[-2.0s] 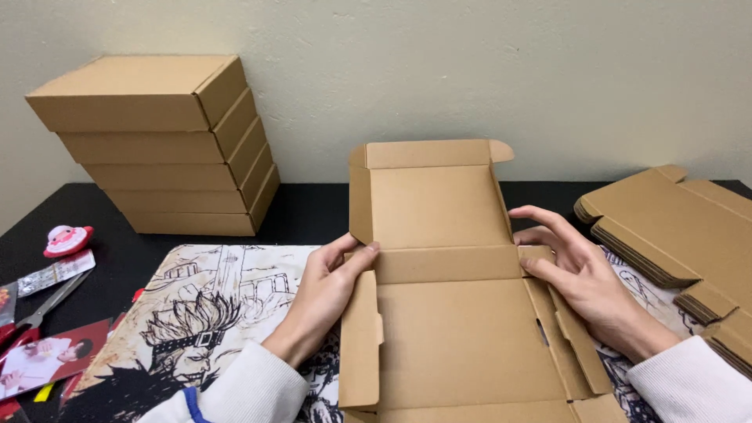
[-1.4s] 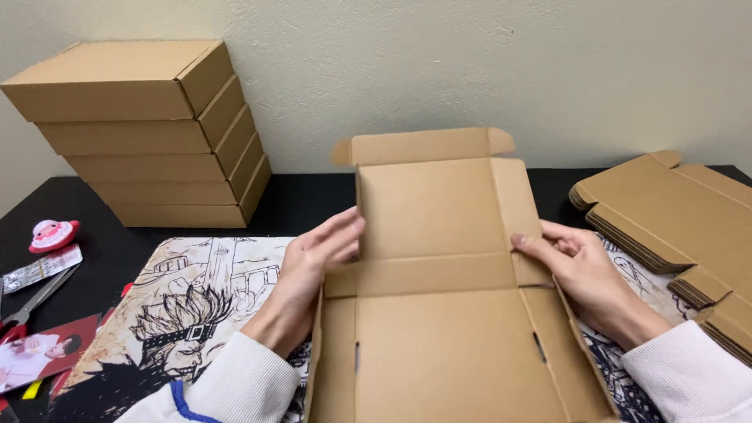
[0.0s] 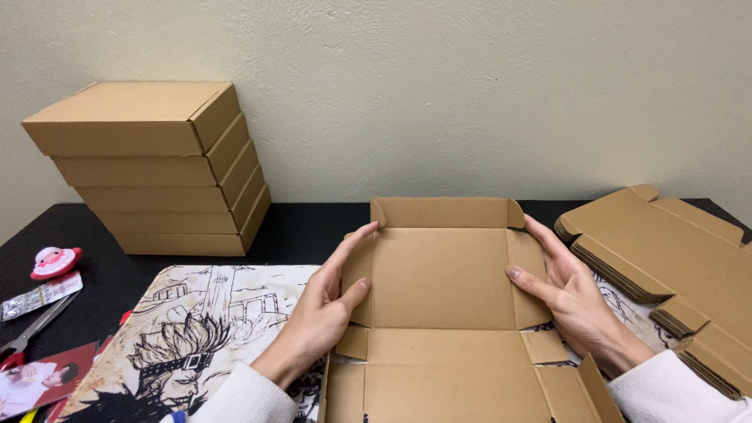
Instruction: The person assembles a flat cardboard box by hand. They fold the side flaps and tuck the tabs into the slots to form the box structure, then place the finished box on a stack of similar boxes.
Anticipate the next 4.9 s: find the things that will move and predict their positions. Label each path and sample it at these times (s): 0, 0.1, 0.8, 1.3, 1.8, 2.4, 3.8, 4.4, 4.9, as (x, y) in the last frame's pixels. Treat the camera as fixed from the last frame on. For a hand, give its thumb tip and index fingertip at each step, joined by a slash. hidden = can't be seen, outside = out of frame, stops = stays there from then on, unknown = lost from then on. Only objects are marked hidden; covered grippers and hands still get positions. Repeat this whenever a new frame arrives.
brown cardboard mailer box: (444, 343) (445, 342) (444, 344) (430, 332) (417, 294) (457, 300) (472, 338) (435, 288) (415, 240)
left hand: (368, 287)/(377, 225) (366, 284)/(381, 226) (367, 279)/(368, 214) (349, 275)/(347, 214) (340, 244)/(324, 214) (421, 319)/(422, 272) (387, 341)/(416, 292) (386, 292)/(387, 279) (361, 216)/(346, 202)
right hand: (512, 273)/(518, 215) (514, 271)/(520, 213) (511, 269)/(513, 207) (515, 246)/(515, 197) (439, 326)/(432, 279) (441, 321)/(435, 289) (414, 292)/(443, 276) (440, 300)/(438, 280) (505, 256)/(490, 241)

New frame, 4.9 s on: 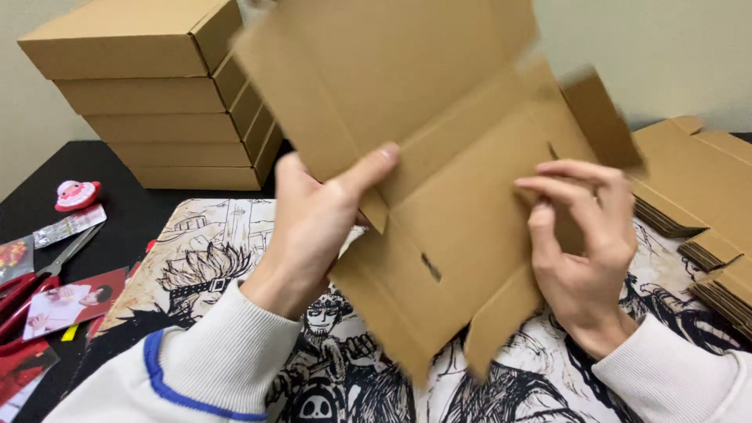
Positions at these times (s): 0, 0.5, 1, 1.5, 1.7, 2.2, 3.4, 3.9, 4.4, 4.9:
brown cardboard mailer box: (447, 176) (420, 188) (460, 188) (457, 185) (458, 185) (454, 193) (408, 187) (409, 169) (415, 144) (452, 138)
left hand: (389, 148)/(370, 135) (391, 232)/(369, 197) (422, 257)/(383, 180) (429, 259)/(387, 181) (433, 258)/(391, 182) (429, 255)/(379, 188) (394, 215)/(398, 211) (413, 225)/(407, 220) (399, 218)/(403, 217) (399, 225)/(439, 279)
right hand: (543, 194)/(527, 178) (523, 199)/(500, 180) (568, 178)/(512, 169) (528, 199)/(507, 175) (519, 206)/(497, 179) (529, 196)/(510, 166) (515, 206)/(499, 159) (525, 213)/(516, 157) (521, 203)/(521, 147) (500, 226)/(496, 208)

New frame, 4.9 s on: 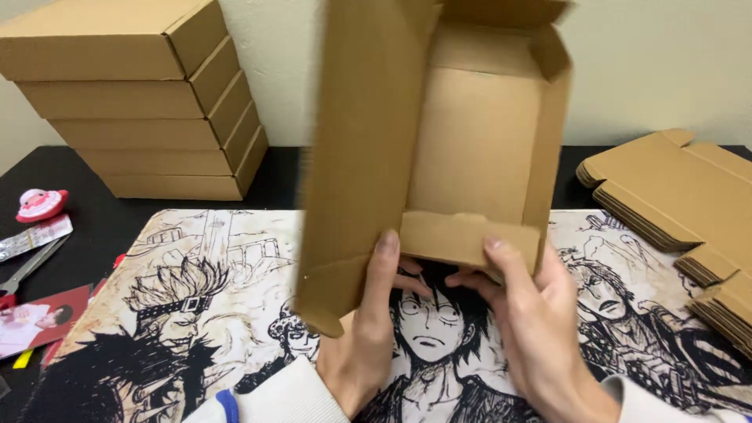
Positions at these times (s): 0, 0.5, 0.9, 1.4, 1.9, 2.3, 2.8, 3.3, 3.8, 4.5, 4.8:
brown cardboard mailer box: (441, 147) (439, 149) (402, 152) (482, 186) (467, 180) (456, 176) (464, 181) (429, 237) (441, 219) (474, 174) (489, 162)
left hand: (385, 238)/(428, 295) (413, 236)/(433, 281) (388, 248)/(402, 272) (398, 251)/(385, 238) (402, 240)/(373, 218) (403, 216)/(383, 207) (360, 195)/(389, 233) (319, 248)/(346, 204) (319, 158)/(354, 186) (404, 235)/(413, 248) (434, 272)/(419, 272)
right hand: (491, 238)/(486, 219) (456, 267)/(469, 233) (410, 307)/(411, 245) (408, 321)/(418, 274) (426, 301)/(430, 278) (419, 297)/(426, 285) (526, 198)/(491, 199) (502, 171)/(460, 173) (519, 196)/(469, 199) (520, 207)/(492, 211) (546, 199)/(502, 205)

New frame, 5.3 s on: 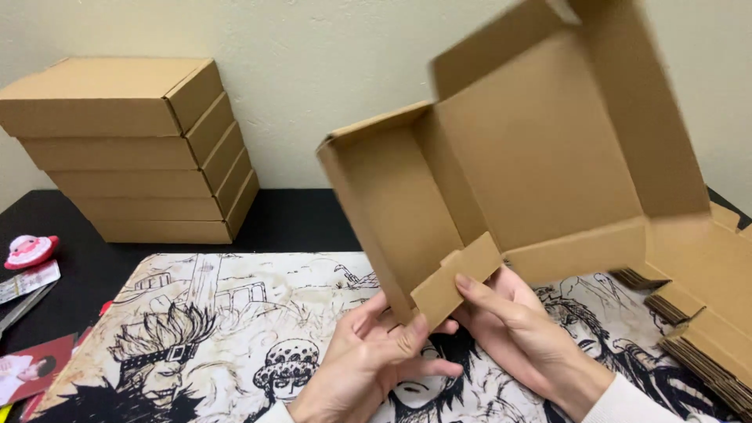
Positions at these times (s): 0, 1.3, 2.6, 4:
brown cardboard mailer box: (476, 188) (473, 216) (431, 224) (411, 265)
left hand: (429, 322)/(438, 286) (448, 340)/(445, 327) (360, 267)/(319, 222) (352, 250)/(320, 213)
right hand: (459, 282)/(448, 258) (445, 286)/(441, 277) (503, 228)/(492, 214) (484, 252)/(502, 190)

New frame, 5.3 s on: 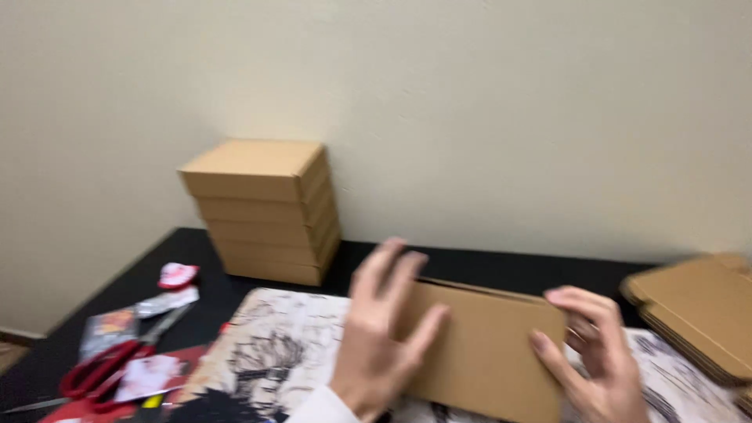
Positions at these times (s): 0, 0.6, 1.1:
brown cardboard mailer box: (482, 350) (346, 186) (236, 148)
left hand: (439, 307)/(424, 263) (260, 223)/(311, 162) (218, 178)/(231, 151)
right hand: (537, 342)/(550, 304) (536, 335)/(531, 296) (504, 325)/(492, 312)

